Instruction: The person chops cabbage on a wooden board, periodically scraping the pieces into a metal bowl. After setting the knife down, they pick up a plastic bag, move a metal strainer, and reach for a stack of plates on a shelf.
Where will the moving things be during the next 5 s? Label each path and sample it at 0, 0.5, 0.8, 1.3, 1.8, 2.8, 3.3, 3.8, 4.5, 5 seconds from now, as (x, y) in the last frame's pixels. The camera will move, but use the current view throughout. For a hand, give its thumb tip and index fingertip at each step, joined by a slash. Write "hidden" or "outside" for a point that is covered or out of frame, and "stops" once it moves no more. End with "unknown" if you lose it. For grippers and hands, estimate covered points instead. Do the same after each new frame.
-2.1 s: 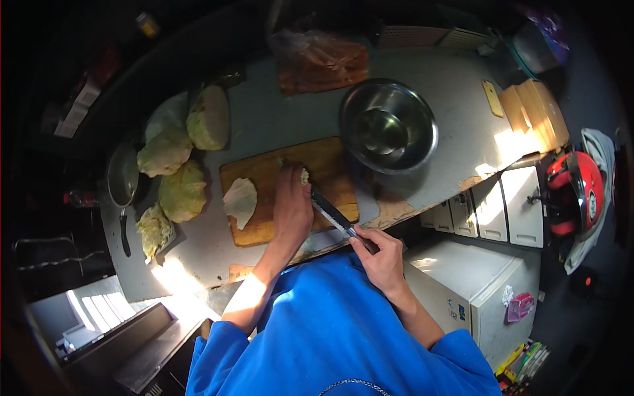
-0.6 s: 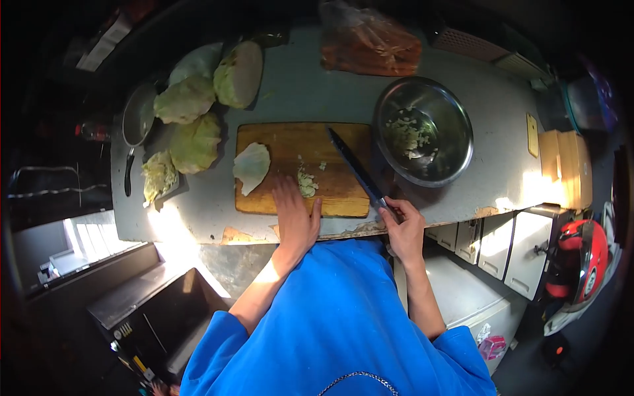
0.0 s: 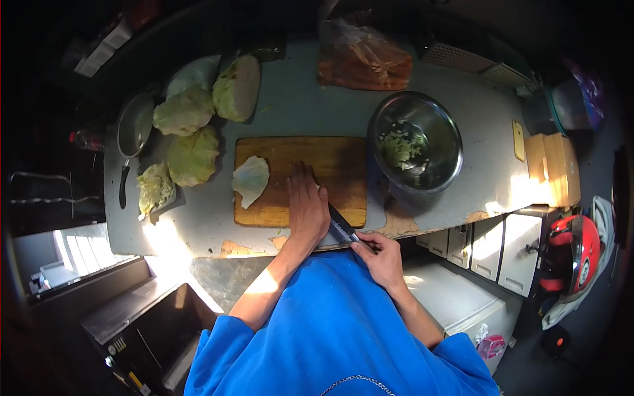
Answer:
kitchen knife with dark blade: (341, 225) (445, 186) (439, 165) (347, 191) (362, 195) (334, 184) (325, 201) stops
small pale cabbage leaf piece: (251, 180) (251, 180) (251, 180) (251, 180) (251, 180) (287, 177) (297, 182) stops
bunch of chopped cabbage: (363, 169) (420, 143) (401, 151) stops
left hand: (325, 190)/(308, 168) (429, 148)/(422, 122) (356, 150)/(355, 136) (309, 209)/(288, 189) (300, 212)/(308, 200) (289, 198)/(294, 177) (305, 204)/(308, 178) (300, 205)/(308, 178) (302, 199)/(305, 175) (302, 198)/(307, 174)
right hand: (354, 246)/(358, 235) (455, 224)/(460, 216) (456, 219)/(462, 211) (374, 223)/(376, 213) (390, 241)/(392, 229) (351, 230)/(352, 228) (335, 238)/(340, 248) (329, 240)/(332, 249) stops

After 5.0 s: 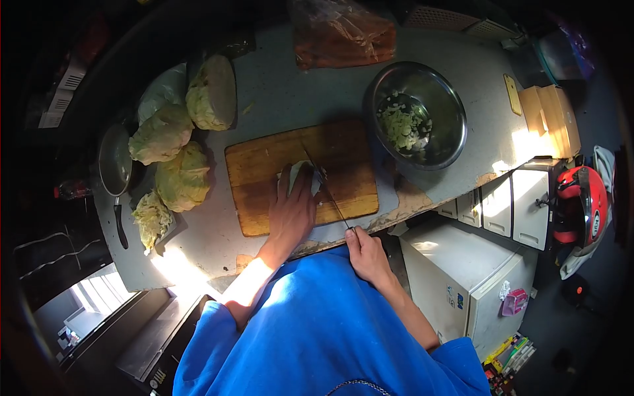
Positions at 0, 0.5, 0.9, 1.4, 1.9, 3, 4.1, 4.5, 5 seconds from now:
left hand: (309, 198)/(310, 171) (310, 197)/(308, 171) (311, 196)/(309, 171) (310, 196)/(308, 171) (305, 202)/(301, 176) (307, 203)/(303, 181) (304, 188)/(299, 170) (303, 192)/(300, 172) (302, 196)/(296, 176)

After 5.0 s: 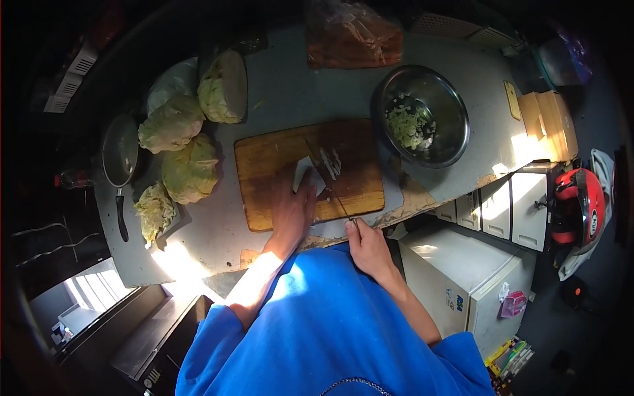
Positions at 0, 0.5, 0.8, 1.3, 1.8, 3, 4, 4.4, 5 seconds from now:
kitchen knife with dark blade: (332, 185) (326, 186) (325, 184) (333, 191) (321, 185) (322, 189) (320, 196) (327, 197) (312, 194)
small pale cabbage leaf piece: (308, 175) (309, 172) (308, 173) (310, 177) (306, 172) (303, 170) (297, 174) (287, 183) (296, 176)
left hand: (311, 190)/(306, 170) (312, 185)/(306, 165) (313, 188)/(306, 168) (311, 189)/(300, 168) (311, 188)/(303, 166) (310, 189)/(300, 168) (306, 192)/(294, 170) (293, 202)/(279, 180) (302, 196)/(290, 174)
right hand: (348, 223)/(352, 230) (341, 224)/(348, 231) (340, 221)/(348, 228) (348, 225)/(352, 234) (337, 220)/(345, 228) (339, 227)/(346, 236) (335, 230)/(343, 235) (341, 232)/(348, 239) (325, 224)/(333, 230)

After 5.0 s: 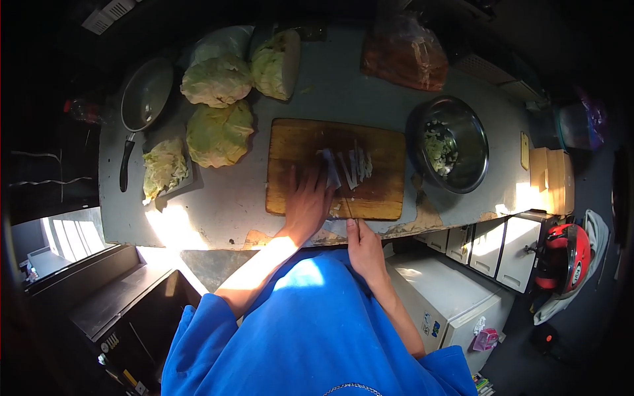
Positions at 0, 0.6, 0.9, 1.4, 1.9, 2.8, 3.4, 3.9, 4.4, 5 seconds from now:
kitchen knife with dark blade: (342, 188) (341, 166) (344, 172) (358, 174) (365, 189) (357, 188) (345, 178) (343, 186) (334, 196) (337, 192)
left hand: (330, 189)/(325, 164) (296, 249)/(299, 227) (302, 276)/(303, 261) (279, 287)/(275, 275) (318, 246)/(320, 232) (314, 273)/(316, 262) (212, 223)/(211, 224) (209, 219)/(208, 221) (206, 220)/(207, 224) (201, 222)/(203, 227)
right hand: (350, 220)/(352, 228) (348, 209)/(358, 196) (353, 213)/(362, 200) (365, 220)/(373, 205) (366, 233)/(359, 220) (360, 233)/(359, 224) (353, 228)/(352, 225) (346, 237)/(348, 232) (334, 239)/(338, 231) (337, 238)/(342, 229)

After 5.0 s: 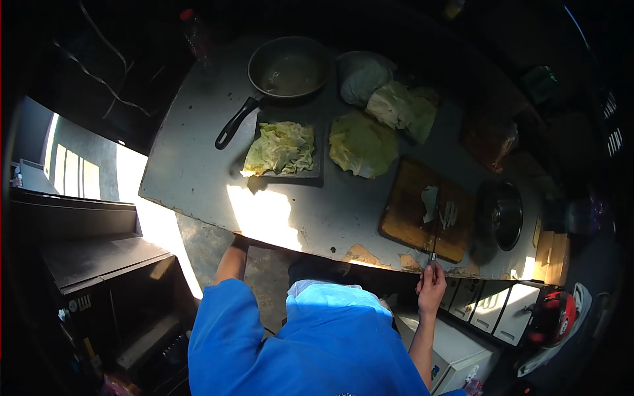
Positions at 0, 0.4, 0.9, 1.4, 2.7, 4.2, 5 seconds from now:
kitchen knife with dark blade: (436, 230) (439, 222) (451, 206) (452, 206) (457, 212) (451, 217) (455, 210)
translucent bluish plastic bag: (364, 78) (364, 78) (364, 78) (364, 78) (364, 78) (284, 95) (258, 239)
left hand: (267, 220)/(265, 225) (250, 226)/(249, 233) (238, 240)/(233, 249) (238, 247)/(234, 254) (271, 241)/(268, 235) (242, 102)/(241, 76) (246, 230)/(246, 224)
right hand: (429, 266)/(428, 260) (432, 253)/(429, 252) (447, 242)/(444, 237) (447, 243)/(443, 238) (447, 250)/(446, 244) (452, 248)/(452, 238) (454, 245)/(454, 236)

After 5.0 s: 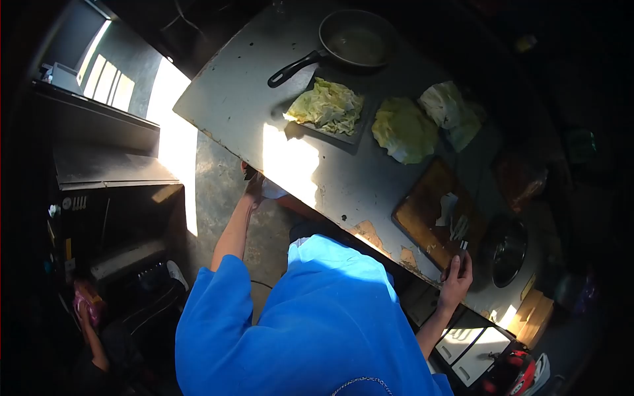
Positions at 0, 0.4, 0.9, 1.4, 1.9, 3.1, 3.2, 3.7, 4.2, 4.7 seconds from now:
kitchen knife with dark blade: (469, 224) (474, 244) (465, 225) stops
white bag of flour: hidden hidden hidden (94, 383) (94, 383) (94, 383) (94, 383) (120, 340) outside (438, 270)
left hand: (264, 176)/(266, 170) (297, 169)/(300, 164) (308, 191)/(308, 185) (191, 244)/(206, 222) (152, 295)/(152, 272) (121, 336)/(125, 309) (119, 338)/(125, 311) (113, 306)/(108, 293) (181, 288)/(186, 262) (420, 278)/(419, 233)
right hand: (457, 256)/(459, 249) (453, 271)/(457, 266) (437, 255)/(451, 249) (450, 270)/(460, 261) (461, 270)/(466, 265) (451, 232)/(445, 221) (443, 224)/(437, 214) (432, 232)/(427, 222) (425, 242)/(418, 230) (466, 293)/(475, 254)

